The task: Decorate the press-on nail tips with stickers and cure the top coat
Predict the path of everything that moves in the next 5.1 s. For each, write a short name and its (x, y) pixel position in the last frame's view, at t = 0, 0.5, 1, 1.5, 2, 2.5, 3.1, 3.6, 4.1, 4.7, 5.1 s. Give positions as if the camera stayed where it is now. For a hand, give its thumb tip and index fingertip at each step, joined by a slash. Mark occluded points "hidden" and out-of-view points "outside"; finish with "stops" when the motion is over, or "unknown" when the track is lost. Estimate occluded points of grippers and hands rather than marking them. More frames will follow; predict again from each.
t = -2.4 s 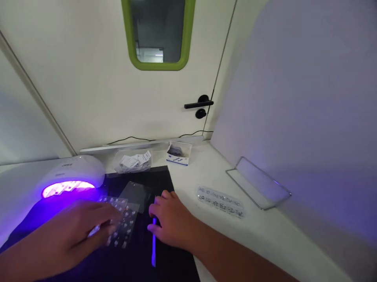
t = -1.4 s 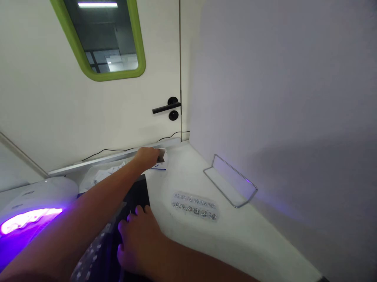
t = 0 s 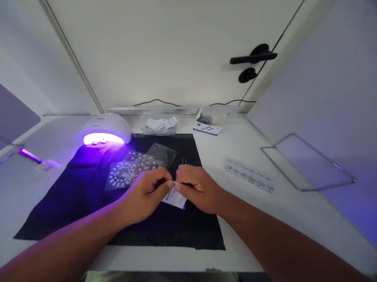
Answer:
white alcohol pad sachet: (176, 197) (173, 210) (182, 187) (176, 198) (177, 205) (178, 211) (174, 221) (180, 222) (197, 177) (192, 170) (187, 169)
thin white sachet strip: hidden hidden hidden hidden hidden hidden hidden (169, 209) (162, 187) hidden hidden
left hand: (172, 181)/(168, 191) (172, 189)/(160, 201) (170, 185)/(167, 197) (173, 189)/(169, 197) (173, 191)/(166, 202) (174, 195)/(164, 207) (168, 205)/(158, 213) (171, 190)/(159, 205) (163, 177)/(158, 188) (160, 117)/(157, 113) (156, 138)/(154, 137)
right hand: (175, 182)/(190, 193) (175, 192)/(192, 202) (183, 178)/(187, 188) (179, 184)/(184, 194) (176, 190)/(183, 200) (176, 196)/(188, 208) (171, 208)/(189, 218) (182, 231)/(189, 244) (207, 169)/(206, 180) (196, 160)/(198, 171) (191, 162)/(189, 170)

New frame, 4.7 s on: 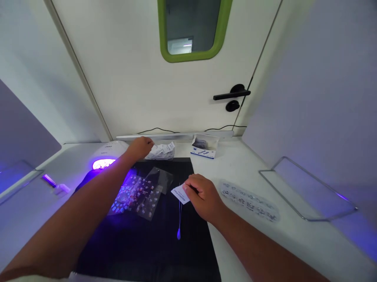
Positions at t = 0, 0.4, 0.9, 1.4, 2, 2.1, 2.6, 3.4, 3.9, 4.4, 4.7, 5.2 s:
white alcohol pad sachet: (181, 193) (177, 193) (165, 200) (163, 207) stops
left hand: (157, 144)/(155, 140) (151, 162)/(150, 161) (157, 206)/(160, 199) (157, 207)/(154, 215) (158, 208)/(156, 215) (158, 208)/(156, 216) (158, 209)/(152, 216) (157, 210)/(147, 217) (156, 209)/(146, 217) (156, 211)/(147, 219) (157, 210)/(151, 218) (155, 209)/(152, 217)
right hand: (185, 184)/(187, 195) (181, 186)/(179, 194) (169, 193)/(168, 200) (166, 201)/(168, 209) (165, 203)/(165, 208) (165, 203)/(165, 209) (167, 200)/(175, 213) (165, 201)/(176, 215) (168, 201)/(175, 212) (167, 204)/(173, 216) (167, 204)/(172, 213) (167, 203)/(171, 212)

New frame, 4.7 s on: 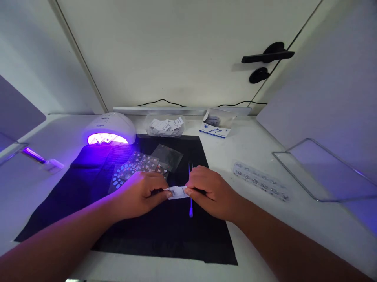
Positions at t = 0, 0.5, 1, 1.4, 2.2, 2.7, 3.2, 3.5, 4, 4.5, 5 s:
white alcohol pad sachet: (177, 193) (177, 191) (176, 190) (176, 190) (176, 194) (179, 200) (185, 212) (189, 221) (185, 219) (182, 212) (184, 212)
left hand: (171, 192)/(165, 199) (169, 191)/(165, 199) (169, 191)/(164, 198) (169, 190)/(171, 195) (169, 192)/(175, 191) (173, 203)/(177, 204) (171, 207)/(179, 219) (174, 213)/(179, 223) (173, 209)/(177, 219) (173, 204)/(174, 210) (172, 205)/(173, 214)
right hand: (185, 187)/(189, 196) (184, 186)/(187, 194) (184, 186)/(184, 191) (184, 186)/(184, 191) (182, 189)/(184, 194) (183, 190)/(184, 196) (187, 196)/(192, 204) (184, 200)/(192, 209) (184, 199)/(186, 210) (183, 191)/(191, 203) (181, 191)/(194, 203)

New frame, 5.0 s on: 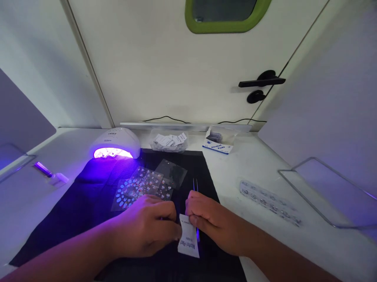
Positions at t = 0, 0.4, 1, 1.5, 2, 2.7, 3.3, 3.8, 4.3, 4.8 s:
white alcohol pad sachet: (188, 237) (189, 236) (189, 219) (193, 186) (190, 181) (188, 183) (188, 185) (196, 189) (195, 173) (182, 137)
small white alcohol wipe: hidden hidden (175, 212) (176, 226) (170, 211) (166, 203) (169, 207) (170, 207) (173, 207) (171, 201)
left hand: (177, 228)/(177, 238) (177, 228)/(178, 238) (168, 213)/(172, 218) (172, 221)/(172, 228) (166, 209)/(172, 198) (165, 200)/(168, 192) (166, 205)/(171, 201) (167, 205)/(171, 206) (166, 205)/(166, 212) (165, 198)/(166, 203)
right hand: (185, 212)/(199, 227) (187, 213)/(198, 228) (193, 201)/(202, 214) (201, 180)/(203, 190) (198, 182)/(195, 187) (197, 183)/(195, 190) (197, 185)/(196, 192) (200, 181)/(203, 192) (192, 166)/(193, 159) (184, 133)/(187, 128)

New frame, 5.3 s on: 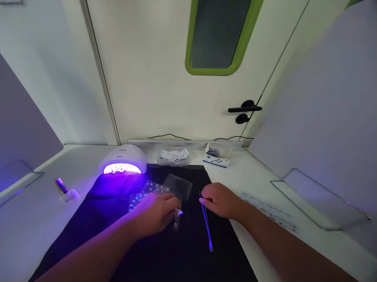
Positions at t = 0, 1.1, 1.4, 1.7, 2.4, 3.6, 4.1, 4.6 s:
purple-handled tweezers: (206, 221) (207, 224) (208, 226) (199, 209) (197, 201) stops
small white alcohol wipe: (179, 212) (178, 215) (180, 218) stops
left hand: (175, 210)/(176, 213) (174, 212)/(175, 215) (176, 214)/(175, 219) (178, 217)/(178, 223) stops
right hand: (195, 200)/(196, 196) (202, 211)/(204, 210) (205, 214)/(203, 214) (206, 214)/(201, 214) (205, 205)/(202, 205) (200, 203)/(197, 204) stops

